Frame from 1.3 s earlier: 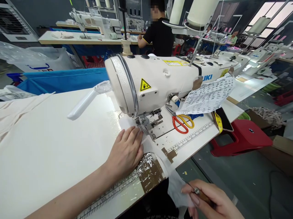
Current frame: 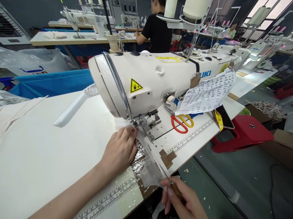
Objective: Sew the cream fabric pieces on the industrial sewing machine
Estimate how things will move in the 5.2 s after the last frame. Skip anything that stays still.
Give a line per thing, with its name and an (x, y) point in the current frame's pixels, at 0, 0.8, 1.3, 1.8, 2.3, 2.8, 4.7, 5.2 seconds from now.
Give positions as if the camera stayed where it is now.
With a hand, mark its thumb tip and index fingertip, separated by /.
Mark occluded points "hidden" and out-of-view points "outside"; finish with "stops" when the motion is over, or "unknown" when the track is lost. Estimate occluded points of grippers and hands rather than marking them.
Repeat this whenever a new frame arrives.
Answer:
wooden-handled awl: (173, 185) (167, 178) (159, 191) (145, 211) hidden hidden hidden hidden
sheer off-white fabric piece: (153, 167) (149, 160) (156, 166) (142, 163) (145, 150) (144, 149) (164, 182) (160, 182)
left hand: (134, 141)/(138, 131) (137, 145)/(140, 134) (134, 141)/(139, 132) (135, 129)/(135, 130) (135, 130)/(134, 131) (135, 129)/(134, 131) (136, 142)/(142, 133) (134, 143)/(139, 132)
right hand: (169, 185)/(159, 186) (161, 179)/(153, 180) unknown

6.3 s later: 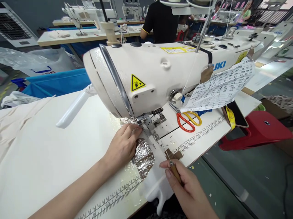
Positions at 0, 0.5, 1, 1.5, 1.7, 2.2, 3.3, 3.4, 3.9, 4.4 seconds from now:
wooden-handled awl: (172, 165) (163, 153) (157, 147) (152, 151) (133, 171) (155, 153) (150, 136) (150, 136) hidden hidden
sheer off-white fabric piece: (157, 172) (152, 166) (147, 164) (142, 163) (134, 170) (142, 155) (139, 146) stops
left hand: (135, 136)/(144, 130) (134, 135)/(144, 131) (135, 137)/(144, 133) (135, 136)/(142, 129) (139, 132)/(142, 131) (139, 126)/(138, 129) (137, 126)/(134, 131) (137, 126)/(135, 131) (135, 126)/(133, 130) (135, 127)/(134, 127)
right hand: (167, 169)/(161, 168) (161, 158)/(155, 157) (156, 151)/(150, 150) (152, 157)/(144, 153) (140, 177)/(126, 168) (157, 159)/(152, 149) (152, 142)/(149, 137) stops

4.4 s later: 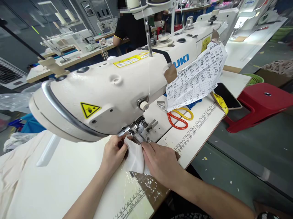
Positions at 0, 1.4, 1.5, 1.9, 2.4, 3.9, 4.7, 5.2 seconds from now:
wooden-handled awl: hidden (172, 176) (174, 177) (170, 183) (163, 172) (150, 165) (173, 164) (172, 164)
sheer off-white fabric piece: (135, 157) (152, 183) (153, 183) (150, 182) (149, 176) (138, 161) (139, 157) (126, 147)
left hand: (127, 140)/(127, 139) (134, 153)/(138, 141) (133, 155)/(138, 141) (136, 156)/(139, 140) (138, 158)/(138, 140) (137, 157)/(137, 146) (139, 160)/(140, 144) (141, 163)/(141, 145)
right hand: (144, 151)/(142, 147) (180, 184)/(171, 178) (182, 182)/(173, 178) (180, 186)/(165, 178) (172, 175)/(160, 167) (154, 172)/(146, 163) (174, 169)/(166, 161) (173, 170)/(165, 159)

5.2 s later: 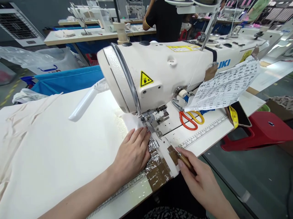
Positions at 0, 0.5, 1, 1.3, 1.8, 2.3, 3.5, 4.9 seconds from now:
wooden-handled awl: (180, 156) (165, 159) hidden hidden hidden (163, 154) (123, 167) (100, 159)
sheer off-white fabric piece: (143, 129) (129, 119) (127, 116) (127, 115) (122, 110) (117, 110) stops
left hand: (149, 147)/(151, 132) (146, 141)/(148, 128) (144, 138)/(147, 128) (142, 137)/(146, 127) (136, 135)/(142, 127) outside (60, 208)/(75, 196) (55, 216)/(64, 217)
right hand: (181, 161)/(174, 150) (162, 158)/(154, 155) (152, 148)/(147, 144) (153, 148)/(147, 142) (157, 156)/(151, 146) (159, 158)/(157, 147) (106, 180)/(106, 163) (95, 168)/(90, 169)

